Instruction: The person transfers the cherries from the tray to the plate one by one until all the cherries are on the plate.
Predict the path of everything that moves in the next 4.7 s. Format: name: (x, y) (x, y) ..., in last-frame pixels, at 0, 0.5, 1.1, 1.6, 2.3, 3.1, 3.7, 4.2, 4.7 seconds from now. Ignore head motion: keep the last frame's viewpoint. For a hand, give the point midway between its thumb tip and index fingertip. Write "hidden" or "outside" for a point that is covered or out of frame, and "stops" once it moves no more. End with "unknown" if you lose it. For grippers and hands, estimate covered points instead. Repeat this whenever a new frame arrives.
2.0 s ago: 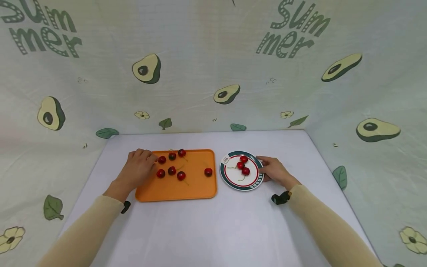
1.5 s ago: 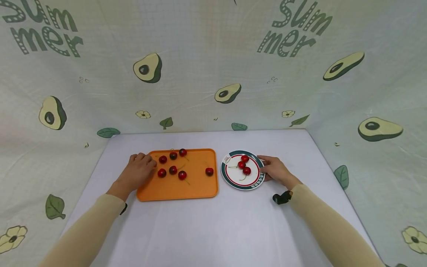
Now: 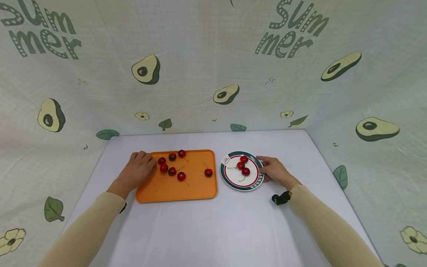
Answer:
red cherry: (164, 168) (178, 162) (213, 157) (231, 154) (236, 159) stops
left hand: (152, 169) (168, 163) (203, 157) (224, 153) (230, 158) (230, 159) (193, 158) (156, 156) (151, 158)

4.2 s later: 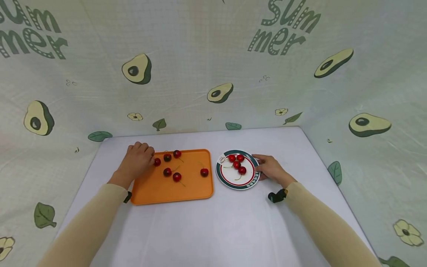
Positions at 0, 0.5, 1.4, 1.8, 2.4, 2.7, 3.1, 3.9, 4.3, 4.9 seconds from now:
red cherry: (157, 162) (157, 162) (157, 162) (157, 158) (164, 152) (174, 152) (195, 154) (225, 164) (233, 169) (237, 171)
left hand: (151, 158) (146, 159) (147, 161) (145, 160) (152, 157) (161, 155) (183, 157) (216, 165) (225, 168) (230, 168)

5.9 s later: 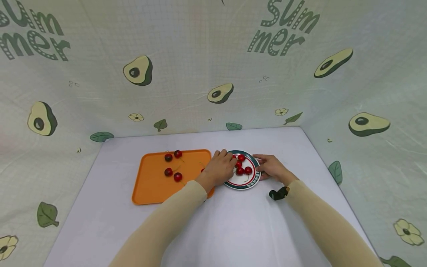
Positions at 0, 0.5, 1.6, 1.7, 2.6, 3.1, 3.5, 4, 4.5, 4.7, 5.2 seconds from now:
red cherry: (177, 177) (177, 177) hidden hidden (172, 177) (172, 177) (174, 174) (181, 168) (193, 164) (198, 163) (211, 161)
left hand: (234, 167) (225, 168) (177, 180) (173, 180) (162, 181) (163, 181) (165, 180) (171, 174) (183, 169) (189, 168) (202, 165)

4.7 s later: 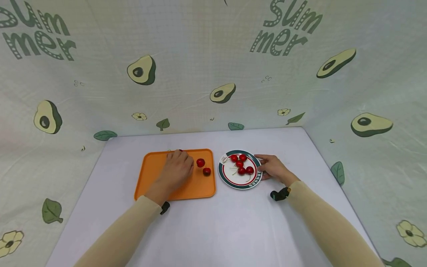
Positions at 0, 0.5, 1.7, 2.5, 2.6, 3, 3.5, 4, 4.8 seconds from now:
red cherry: (200, 162) (212, 160) (234, 165) stops
left hand: (191, 167) (204, 164) (226, 167) (226, 167) (227, 167) (230, 167) (213, 161) (182, 163) (178, 175)

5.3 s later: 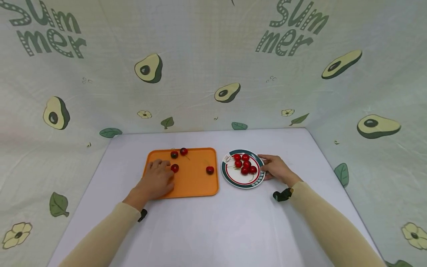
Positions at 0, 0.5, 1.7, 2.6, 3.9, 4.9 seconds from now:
red cherry: (175, 168) (175, 168) (175, 170) (191, 157) (234, 167) (248, 179)
left hand: (171, 182) (163, 168) (166, 169) (178, 159) (225, 165) (240, 175)

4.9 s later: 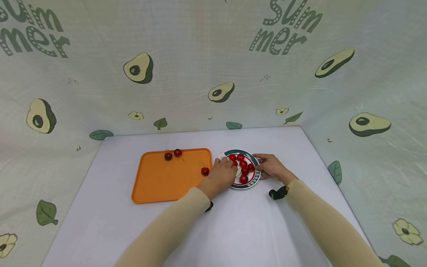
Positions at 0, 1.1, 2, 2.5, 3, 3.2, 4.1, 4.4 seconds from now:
red cherry: (205, 171) (205, 171) (205, 171) (205, 171) (205, 171) (205, 171) (206, 165) (211, 162)
left hand: (235, 175) (201, 160) (201, 163) (201, 164) (201, 164) (201, 164) (199, 160) (203, 159)

